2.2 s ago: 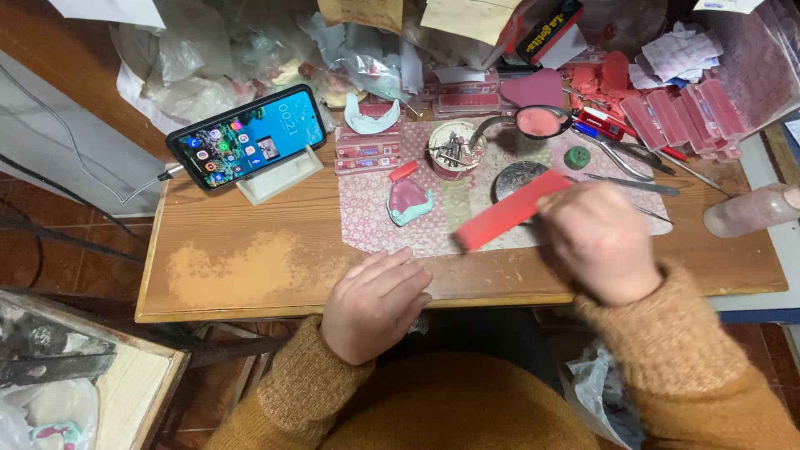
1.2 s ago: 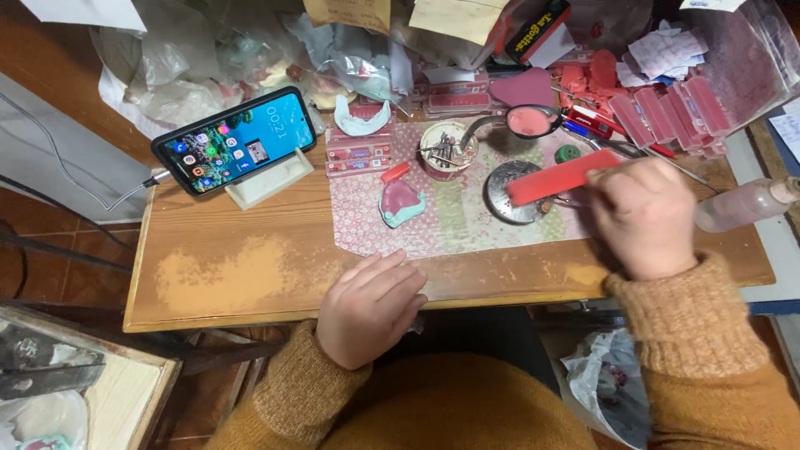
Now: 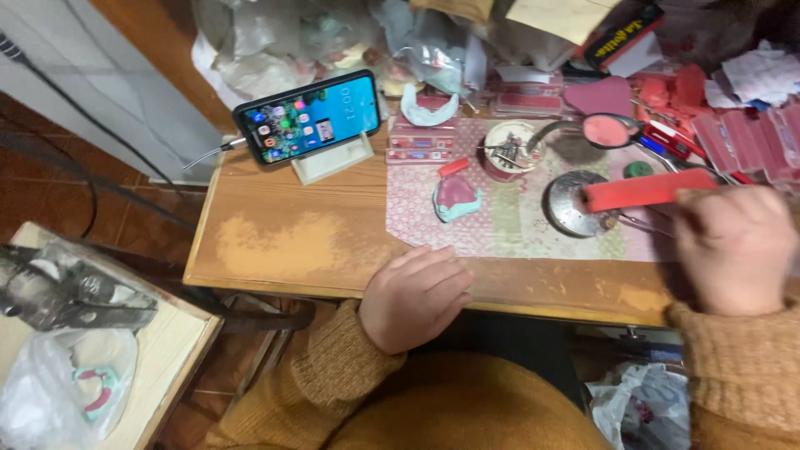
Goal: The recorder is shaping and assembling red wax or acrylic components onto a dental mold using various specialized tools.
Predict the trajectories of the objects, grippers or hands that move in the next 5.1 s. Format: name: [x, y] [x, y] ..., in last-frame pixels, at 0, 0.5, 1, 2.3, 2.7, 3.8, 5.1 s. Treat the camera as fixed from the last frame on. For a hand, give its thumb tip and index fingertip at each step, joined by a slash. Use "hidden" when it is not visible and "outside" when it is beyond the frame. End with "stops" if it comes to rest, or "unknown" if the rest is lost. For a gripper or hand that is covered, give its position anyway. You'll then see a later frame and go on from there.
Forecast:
long red wax strip: [650, 190] [542, 226] [560, 220] [497, 277] [499, 280] [504, 280] [505, 269]
left hand: [463, 298]/[467, 276] [464, 296]/[469, 275] [469, 296]/[472, 276] [469, 276]/[481, 266] [476, 289]/[477, 281] [473, 285]/[484, 275] [507, 278]/[500, 248]
right hand: [676, 213]/[683, 214] [576, 234]/[583, 235] [594, 223]/[601, 225] [521, 283]/[512, 267] [526, 292]/[513, 268] [539, 287]/[524, 278] [508, 277]/[504, 256]

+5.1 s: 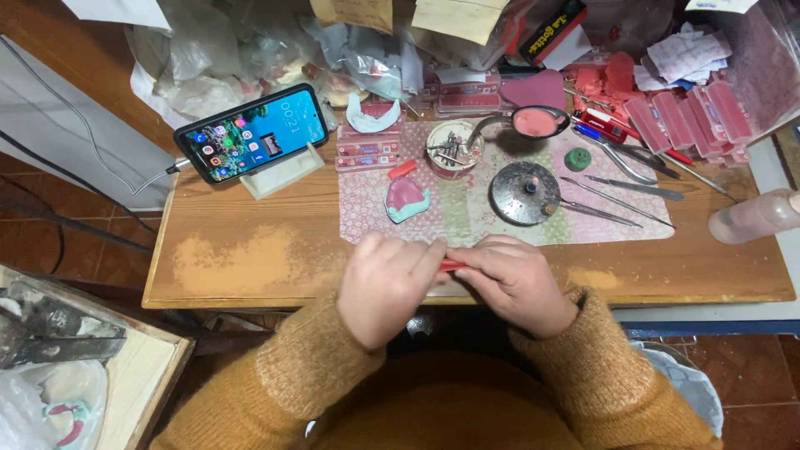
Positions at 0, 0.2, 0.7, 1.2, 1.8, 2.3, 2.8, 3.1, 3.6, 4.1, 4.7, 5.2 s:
left hand: [449, 274]/[440, 246] [450, 269]/[426, 271] [436, 276]/[430, 248] [444, 288]/[440, 259] [431, 282]/[420, 250] [422, 284]/[417, 257] [425, 287]/[422, 252] [426, 279]/[425, 260] [440, 280]/[432, 264] [444, 288]/[443, 257] [420, 283]/[420, 259] [404, 281]/[401, 255]
right hand: [457, 272]/[451, 253] [461, 272]/[450, 247] [477, 266]/[465, 254] [467, 275]/[465, 263] [472, 270]/[471, 259] [478, 270]/[477, 257] [471, 270]/[469, 257] [477, 267]/[470, 251] [483, 269]/[469, 252] [475, 280]/[466, 256] [485, 272]/[476, 257] [485, 264]/[479, 249]

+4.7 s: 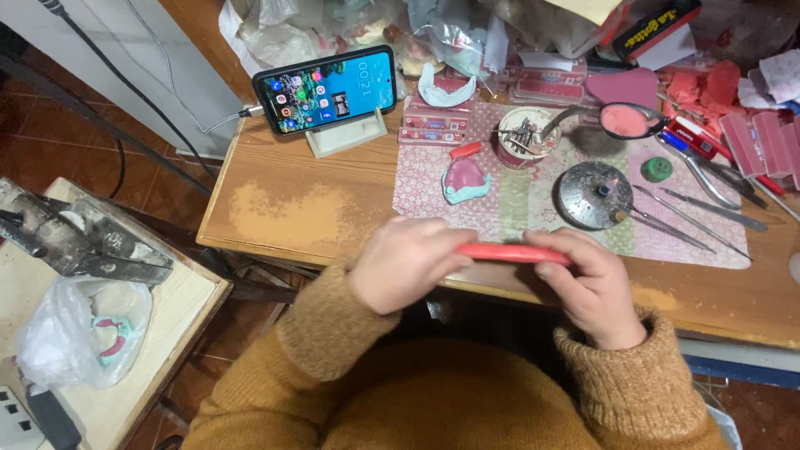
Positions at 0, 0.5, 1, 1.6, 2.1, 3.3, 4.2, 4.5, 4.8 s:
long red wax strip: [506, 252] [485, 245] [491, 254] [492, 252] [486, 255] [468, 275] [466, 245] [462, 249] [455, 254]
left hand: [469, 264]/[473, 240] [452, 260]/[453, 233] [464, 264]/[466, 242] [458, 261]/[458, 239] [480, 274]/[479, 247] [446, 292]/[450, 268] [449, 255]/[452, 236] [434, 260]/[435, 252] [427, 265]/[425, 254]
right hand: [536, 264]/[529, 247] [536, 256]/[532, 239] [524, 272]/[522, 249] [526, 268]/[528, 247] [503, 266]/[501, 249] [492, 298]/[498, 275] [472, 263]/[491, 253] [465, 270]/[493, 260] [469, 273]/[499, 260]

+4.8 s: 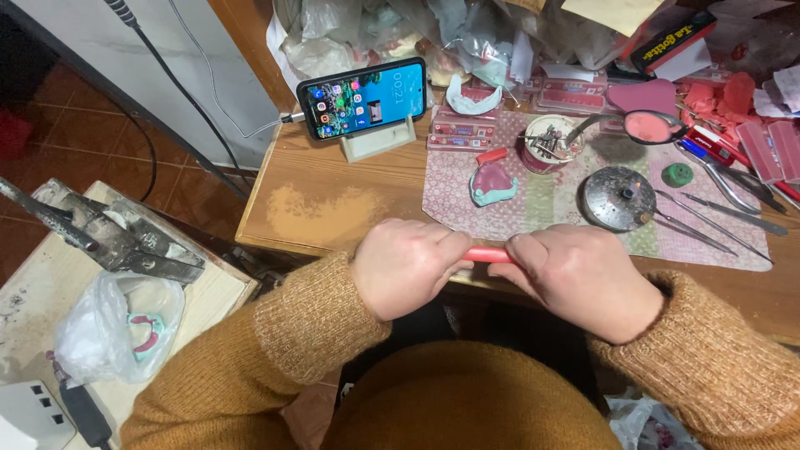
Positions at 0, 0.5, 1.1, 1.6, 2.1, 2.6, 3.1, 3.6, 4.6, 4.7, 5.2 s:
long red wax strip: [485, 254] [482, 248] [482, 248] [496, 257] [497, 256] [507, 266] [478, 270] [493, 278] [576, 252] [572, 246] [559, 237]
teal dental mold with pink base plate: [492, 184] [492, 184] [492, 184] [492, 184] [492, 184] [492, 184] [492, 184] [492, 184] [492, 184] [492, 184] [488, 242]
left hand: [459, 264]/[457, 253] [455, 260]/[449, 247] [473, 257]/[476, 241] [488, 273]/[495, 251] [470, 272]/[470, 248] [466, 276]/[476, 246] [446, 293]/[442, 262] [479, 299]/[462, 281] [485, 228]/[470, 157] [493, 214]/[473, 140] [482, 251]/[491, 217]
right hand: [498, 272]/[527, 261] [503, 266]/[532, 254] [510, 256]/[494, 220] [523, 268]/[532, 256] [538, 270]/[549, 256] [530, 284]/[538, 261] [508, 279]/[529, 268] [515, 287]/[538, 277] [585, 280]/[593, 258] [590, 277]/[592, 247] [572, 260]/[577, 233]

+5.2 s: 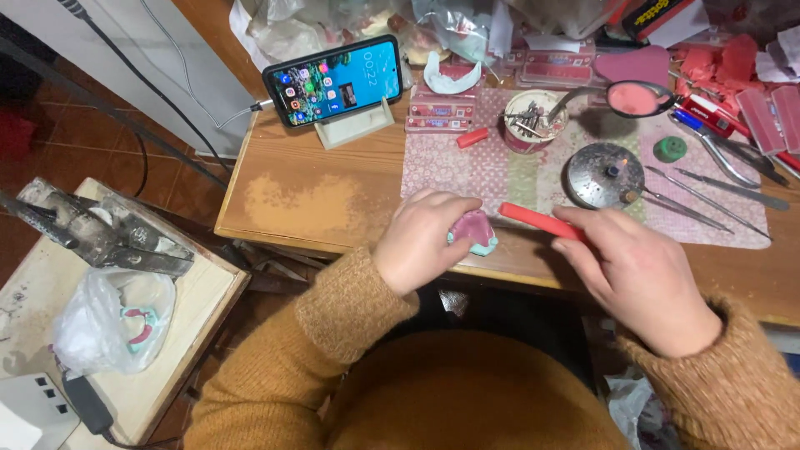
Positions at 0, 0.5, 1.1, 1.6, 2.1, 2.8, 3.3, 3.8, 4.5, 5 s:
long red wax strip: [546, 222] [490, 215] [494, 216] [495, 215] [485, 225] [487, 225] [492, 225] [488, 225] [504, 230] [507, 222]
teal dental mold with pink base plate: [472, 231] [482, 254] [482, 254] [482, 254] [477, 246] [479, 248] [481, 248] [476, 251] [490, 250] [501, 246]
left hand: [468, 240]/[476, 204] [479, 235]/[464, 216] [471, 213]/[476, 244] [470, 204]/[485, 230] [461, 273]/[484, 202] [464, 278]/[478, 204] [469, 265]/[483, 206] [474, 260]/[477, 209] [485, 272]/[494, 213] [500, 272]/[495, 210]
right hand: [560, 246]/[565, 217] [514, 231]/[508, 207] [503, 235]/[504, 211] [495, 235]/[506, 209] [492, 242]/[499, 223] [496, 236]/[502, 217] [492, 238]/[497, 219] [489, 234]/[502, 235] [510, 245]/[508, 217] [522, 235]/[516, 215]

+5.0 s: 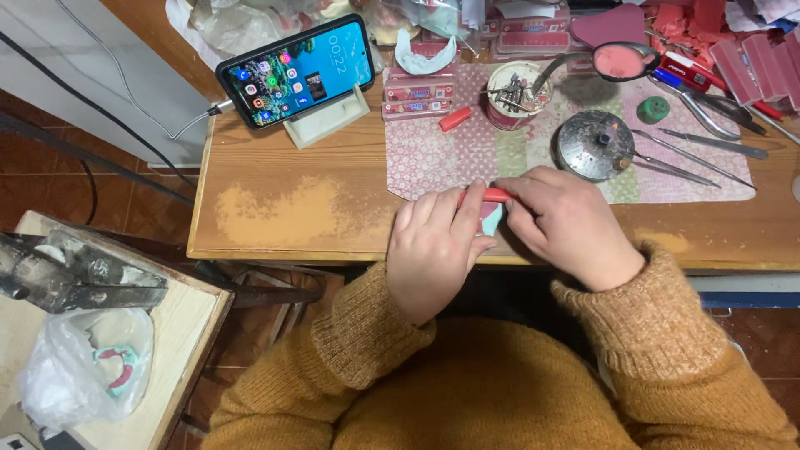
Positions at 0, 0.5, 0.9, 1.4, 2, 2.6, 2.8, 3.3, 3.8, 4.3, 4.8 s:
long red wax strip: [494, 194] [487, 190] [485, 189] [545, 214] [611, 216] [598, 211] [600, 212] [582, 212] [570, 209] [570, 207] [556, 237]
teal dental mold with pink base plate: [489, 219] [485, 216] [482, 214] [406, 170] [412, 161] stops
flat-handled metal scalpel: [719, 144] [719, 144] [719, 144] [719, 144] [719, 144] [737, 126] [734, 205] [621, 242] [580, 229] [571, 222] [581, 230]
left hand: [491, 246]/[481, 182] [489, 244]/[474, 179] [486, 243]/[476, 179] [443, 195]/[412, 132] [591, 231]/[588, 219] [585, 225]/[574, 218] [587, 225]/[576, 219] [568, 228]/[553, 227] [558, 228]/[541, 223] [547, 229]/[549, 221] [570, 250]/[561, 238]
right hand: [510, 205]/[501, 185] [497, 204]/[491, 183] [490, 202]/[498, 193] [571, 217]/[574, 211] [737, 146]/[737, 138] [745, 158]/[746, 142] [712, 208]/[718, 186] [614, 261]/[613, 236] [592, 260]/[578, 232] [601, 259]/[580, 237] [592, 251]/[565, 217]

